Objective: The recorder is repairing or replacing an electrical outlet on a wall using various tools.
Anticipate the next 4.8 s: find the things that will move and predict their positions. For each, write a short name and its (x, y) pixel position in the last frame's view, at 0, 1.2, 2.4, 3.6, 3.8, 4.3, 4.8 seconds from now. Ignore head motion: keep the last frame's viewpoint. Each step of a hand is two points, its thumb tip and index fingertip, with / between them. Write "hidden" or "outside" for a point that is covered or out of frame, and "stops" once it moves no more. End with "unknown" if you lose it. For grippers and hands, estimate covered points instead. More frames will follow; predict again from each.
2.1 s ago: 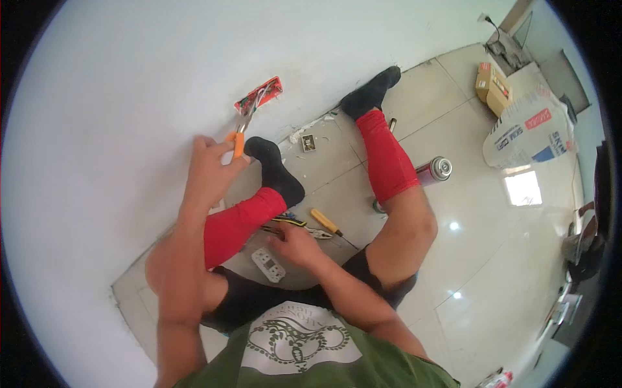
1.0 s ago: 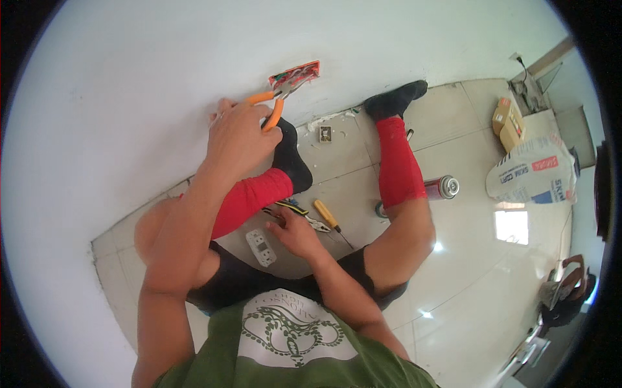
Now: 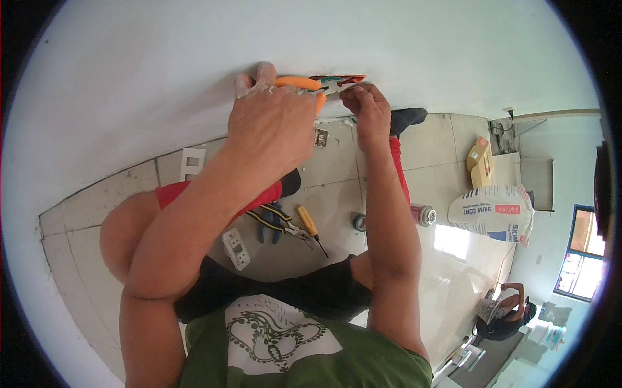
orange-handled long-nose pliers: (316, 89) (316, 87) (315, 93) (314, 146) (317, 203) (324, 224) (324, 224)
white electrical wires: (342, 90) (349, 89) (346, 88) (349, 89) (348, 86) (358, 86) (353, 87)
left hand: (295, 121)/(293, 110) (287, 120)/(297, 106) (299, 119)/(304, 108) (307, 186)/(301, 171) (313, 219)/(306, 204) (345, 94)/(348, 77) (337, 104)/(347, 78)
right hand: (360, 88)/(347, 89) (354, 87)/(343, 89) (364, 89)/(354, 89) (367, 87)/(357, 91) (362, 85)/(349, 91) (358, 91)/(350, 97) (356, 91)/(359, 93)

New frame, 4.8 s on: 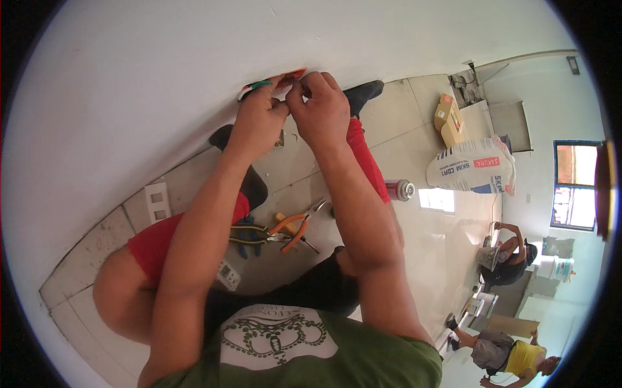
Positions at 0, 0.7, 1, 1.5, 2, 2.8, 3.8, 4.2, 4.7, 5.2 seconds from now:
white electrical wires: (289, 88) (290, 80) (277, 82) (284, 76) (274, 76) (259, 75) (265, 76) (269, 79) (292, 85) (286, 89)
left hand: (282, 103)/(287, 72) (291, 79)/(288, 75) (286, 80)/(283, 76) (297, 82)/(287, 66) (256, 70)/(253, 68) (271, 80)/(276, 82) (282, 82)/(278, 83) (271, 85)/(270, 71) (280, 99)/(283, 74) (279, 106)/(284, 77)
right hand: (299, 84)/(303, 85) (312, 121)/(309, 121) (343, 184)/(340, 178) (342, 196)/(337, 188) (299, 197)/(301, 185) (317, 201)/(318, 191) (317, 203)/(318, 193) (314, 203)/(316, 194) (302, 87)/(303, 94) (294, 88)/(302, 89)

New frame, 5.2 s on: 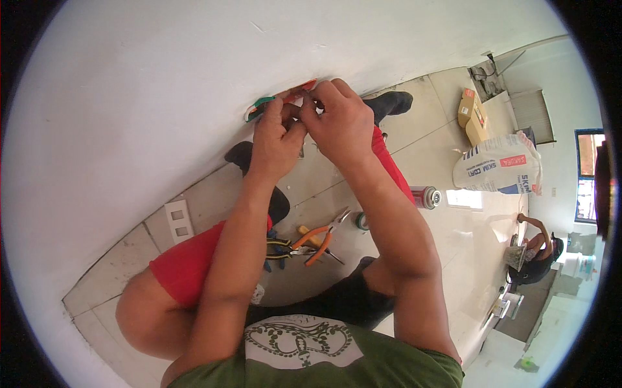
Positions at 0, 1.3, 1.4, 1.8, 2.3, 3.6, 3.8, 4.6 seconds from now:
white electrical wires: (300, 101) (300, 99) (300, 100) (301, 98) (297, 97) (290, 90) (289, 93) (296, 92)
left hand: (294, 119)/(297, 88) (292, 115)/(299, 89) (292, 116)/(299, 90) (292, 116)/(300, 92) (292, 115)/(302, 86) (284, 88)/(290, 81) (283, 90)/(289, 81) (294, 88)/(297, 82)
right hand: (308, 100)/(317, 99) (317, 91)/(319, 103) (318, 93)/(311, 106) (309, 95)/(312, 106) (314, 91)/(302, 103) (297, 101)/(303, 94) (301, 100)/(307, 95) (306, 96)/(308, 98)

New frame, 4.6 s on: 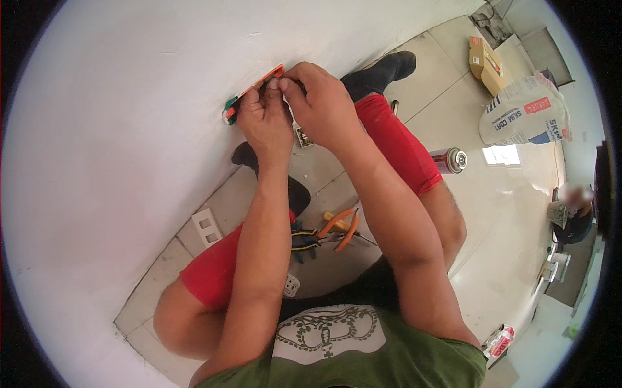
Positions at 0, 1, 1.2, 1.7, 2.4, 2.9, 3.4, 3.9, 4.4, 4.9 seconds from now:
white electrical wires: (277, 82) (277, 86) (274, 87) (285, 82) (271, 83) (273, 84) (273, 86) (251, 80) (244, 83) (250, 85)
left hand: (275, 79)/(278, 72) (270, 88)/(272, 77) (269, 90)/(270, 77) (279, 90)/(285, 82) (271, 85)/(276, 76) (271, 88)/(278, 76) (273, 91)/(272, 76) (262, 82)/(265, 81) (254, 77)/(262, 77) (267, 74)/(274, 77)
right hand: (285, 83)/(291, 84) (286, 86)/(290, 89) (283, 87)/(289, 88) (292, 77)/(288, 95) (287, 76)/(289, 93) (285, 78)/(287, 94) (301, 96)/(303, 101) (367, 197)/(367, 192) (354, 221)/(353, 206) (338, 224)/(339, 207)

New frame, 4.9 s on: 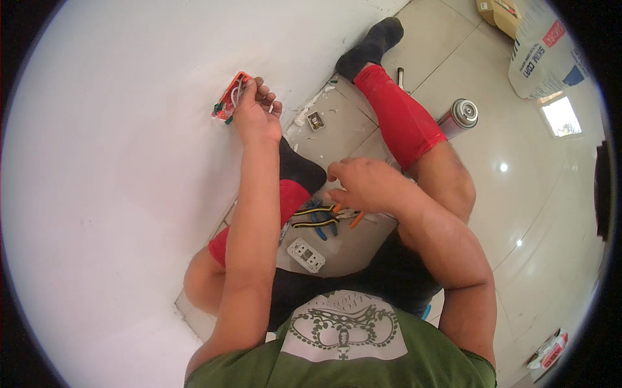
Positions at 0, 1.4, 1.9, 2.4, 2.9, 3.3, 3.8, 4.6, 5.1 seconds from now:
left hand: (248, 81)/(257, 82) (242, 82)/(248, 80) (245, 75)/(246, 76) (246, 82)/(243, 80) (251, 82)/(255, 84) (256, 83)/(261, 83) (265, 91)/(255, 79) (270, 85)/(262, 79) (262, 113)/(249, 104)

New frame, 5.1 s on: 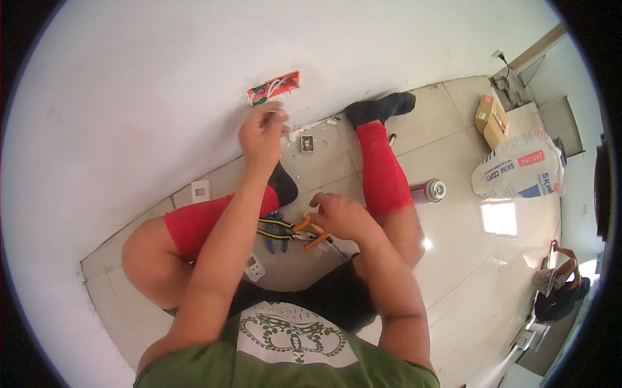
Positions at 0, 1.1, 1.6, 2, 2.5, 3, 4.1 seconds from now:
right hand: (310, 218)/(317, 206) (313, 212)/(320, 202) (304, 211)/(312, 199) (305, 212)/(311, 199) (328, 187)/(336, 182) (328, 186)/(334, 183) (314, 199)/(323, 195)

